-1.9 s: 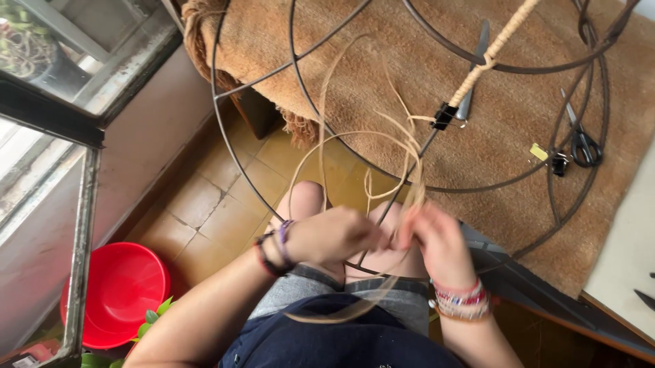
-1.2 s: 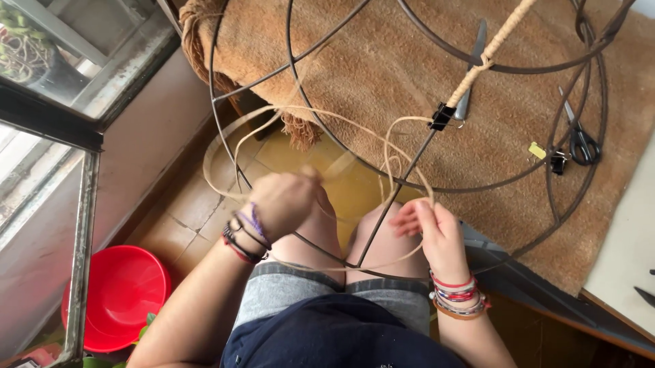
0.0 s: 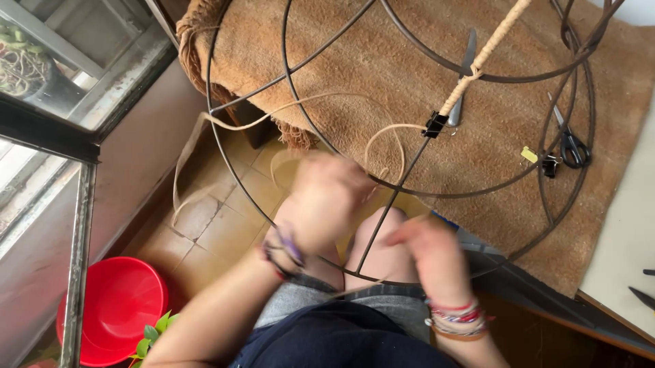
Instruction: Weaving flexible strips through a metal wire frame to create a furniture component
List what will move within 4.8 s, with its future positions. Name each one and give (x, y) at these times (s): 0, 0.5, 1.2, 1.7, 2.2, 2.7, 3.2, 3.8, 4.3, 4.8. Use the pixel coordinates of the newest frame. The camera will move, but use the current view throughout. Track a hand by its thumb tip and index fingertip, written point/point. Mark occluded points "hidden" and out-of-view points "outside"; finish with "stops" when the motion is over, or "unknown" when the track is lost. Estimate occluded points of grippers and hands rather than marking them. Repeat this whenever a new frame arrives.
long beige rattan strip: (343, 96) (378, 133) (390, 80) (348, 73) (432, 209) (418, 178) (398, 185) (427, 197) (427, 149) (425, 162)
black binder clip: (435, 125) (435, 125) (451, 100) (455, 94) stops
left hand: (357, 195)/(357, 195) (373, 160)/(382, 122) (400, 151)/(403, 148) (433, 118)/(436, 99) (438, 155)/(431, 161) (408, 137)/(407, 144) (428, 117)/(424, 111) (432, 143)/(423, 161) (419, 130)/(416, 136) (420, 98)/(406, 105)
right hand: (416, 232)/(404, 235) (449, 182)/(447, 165) (461, 112)/(461, 108) (443, 138)/(437, 138) (493, 259)/(490, 258) (463, 153)/(450, 127) (453, 159)/(445, 154) (554, 288)/(539, 311) (449, 137)/(440, 114) (464, 188)/(456, 180)

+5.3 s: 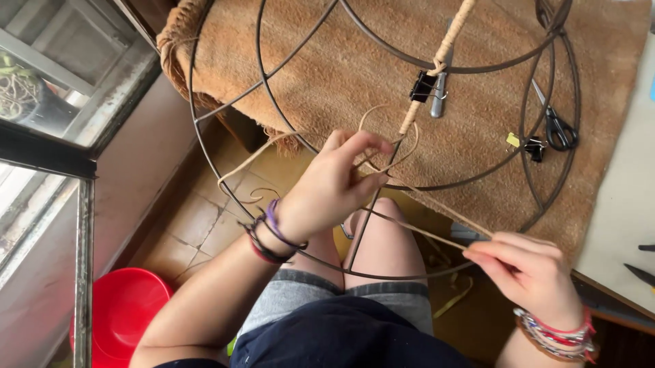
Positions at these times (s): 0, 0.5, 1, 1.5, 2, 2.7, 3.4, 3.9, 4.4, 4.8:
long beige rattan strip: (399, 182) (393, 151) (391, 162) (390, 164) (387, 172) (387, 145) (388, 160) (393, 158) (390, 162) (383, 170)
left hand: (384, 181)/(392, 163) (377, 139)/(364, 145) (363, 135)/(365, 138) (370, 123)/(369, 126) (404, 110)/(400, 99) (369, 147)/(369, 133) (425, 130)/(411, 118) (383, 162)/(377, 161) (380, 142)/(377, 151) (379, 134)/(381, 145)
right hand: (462, 255)/(462, 254) (498, 232)/(487, 248) (418, 125)/(395, 113) (408, 142)/(393, 119) (437, 153)/(425, 155) (458, 175)/(449, 159) (417, 144)/(411, 135) (432, 182)/(416, 175) (436, 195)/(423, 179) (394, 175)/(391, 179)

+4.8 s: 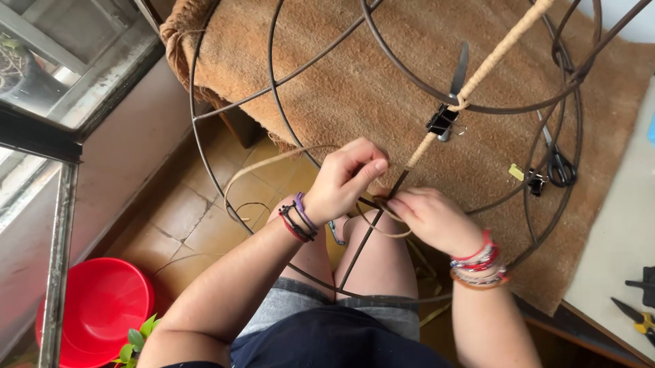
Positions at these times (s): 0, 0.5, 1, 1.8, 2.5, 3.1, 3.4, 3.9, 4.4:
long beige rattan strip: (383, 194) (390, 185) (406, 194) (385, 187) (396, 180) (391, 184) (387, 186) (384, 187) (382, 190)
black binder clip: (441, 121) (441, 121) (441, 121) (441, 121) (441, 121) (436, 117) (429, 149) (404, 165) (406, 168)
left hand: (383, 161)/(384, 171) (421, 146)/(416, 143) (388, 195)/(393, 180) (413, 159)/(400, 154) (395, 191)/(385, 190) (387, 169)/(373, 180) (384, 166)/(372, 177) (369, 158)/(372, 166) (377, 255)/(378, 242)
right hand: (393, 199)/(389, 202) (424, 170)/(415, 159) (426, 216)/(419, 211) (420, 179)/(417, 159) (353, 226)/(368, 213) (447, 127)/(447, 109) (437, 152)/(439, 146) (408, 189)/(410, 174) (426, 256)/(433, 257)

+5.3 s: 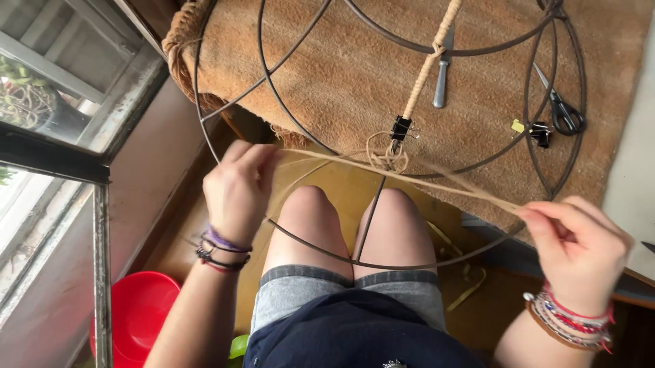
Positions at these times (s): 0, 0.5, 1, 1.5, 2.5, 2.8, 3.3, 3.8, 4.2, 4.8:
long beige rattan strip: (387, 166) (388, 166) (388, 163) (376, 155) (391, 151) (385, 148) (386, 150) (384, 151) (383, 150) (384, 162)
left hand: (281, 160)/(291, 150) (279, 165)/(284, 152) (298, 186)/(303, 177) (350, 212)/(367, 180) (379, 115)/(385, 99) (403, 241)/(408, 222) (404, 251)/(409, 201) (385, 226)/(401, 187) (369, 216)/(380, 193) (286, 162)/(278, 170)
right hand: (511, 206)/(517, 208) (508, 209)/(515, 210) (476, 221)/(479, 214) (425, 221)/(425, 214) (432, 164)/(437, 157) (423, 245)/(430, 245) (435, 216)/(434, 216) (440, 213)/(445, 212) (431, 222)/(433, 215) (468, 207)/(470, 201)

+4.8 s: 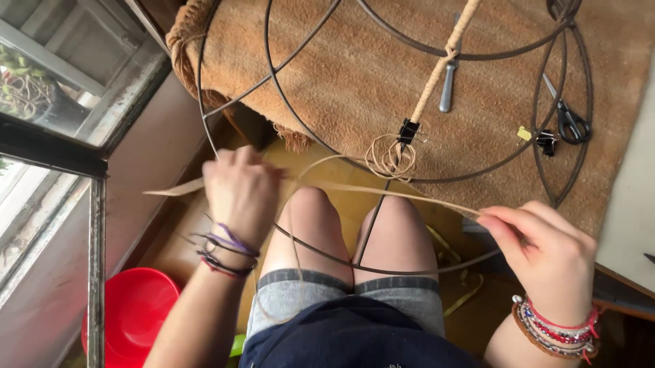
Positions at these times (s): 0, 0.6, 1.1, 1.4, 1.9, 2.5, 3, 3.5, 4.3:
long beige rattan strip: (389, 169) (412, 168) (393, 165) (388, 158) (387, 159) (356, 163) (369, 156) (375, 156) (377, 154)
left hand: (288, 165)/(280, 173) (411, 153)/(400, 160) (384, 171)/(380, 166) (345, 179)/(358, 169) (326, 183)/(328, 170) (383, 249)/(394, 188) (387, 220)/(403, 182) (382, 218)/(377, 201) (357, 195)/(358, 185)
right hand: (472, 217)/(475, 212) (428, 212)/(416, 202) (419, 186)/(427, 188) (535, 209)/(524, 226) (553, 211)/(542, 232) (442, 219)/(451, 232) (420, 233)/(428, 233) (413, 231)/(416, 224) (422, 201)/(419, 196)

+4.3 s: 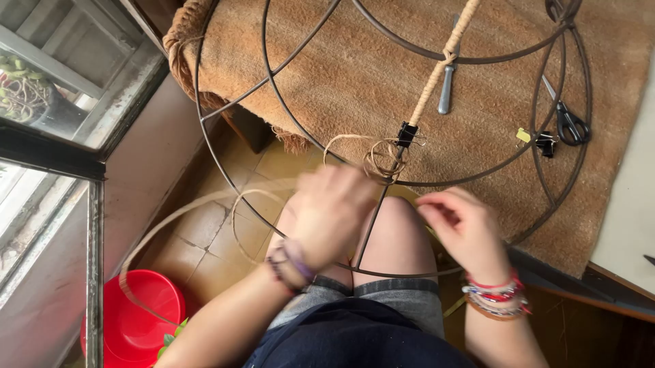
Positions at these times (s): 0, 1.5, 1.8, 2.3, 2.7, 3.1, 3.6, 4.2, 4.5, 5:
long beige rattan strip: (377, 159) (380, 160) (381, 167) (379, 175) (374, 158) (376, 162) (382, 166) (383, 162) (386, 154) (389, 179)
left hand: (357, 200)/(358, 190) (383, 230)/(388, 214) (286, 208)/(308, 206) (289, 181)/(301, 175) (351, 227)/(372, 205) (370, 224)/(390, 189) (289, 184)/(301, 136) (331, 187)/(344, 165) (342, 195)/(355, 181) (386, 205)/(384, 202)
right hand: (422, 206)/(419, 202) (393, 242)/(395, 231) (467, 216)/(455, 227) (483, 208)/(486, 215) (438, 224)/(441, 219) (423, 224)/(422, 218) (420, 160)/(408, 144) (393, 172)/(376, 162) (430, 176)/(423, 170) (407, 211)/(409, 203)

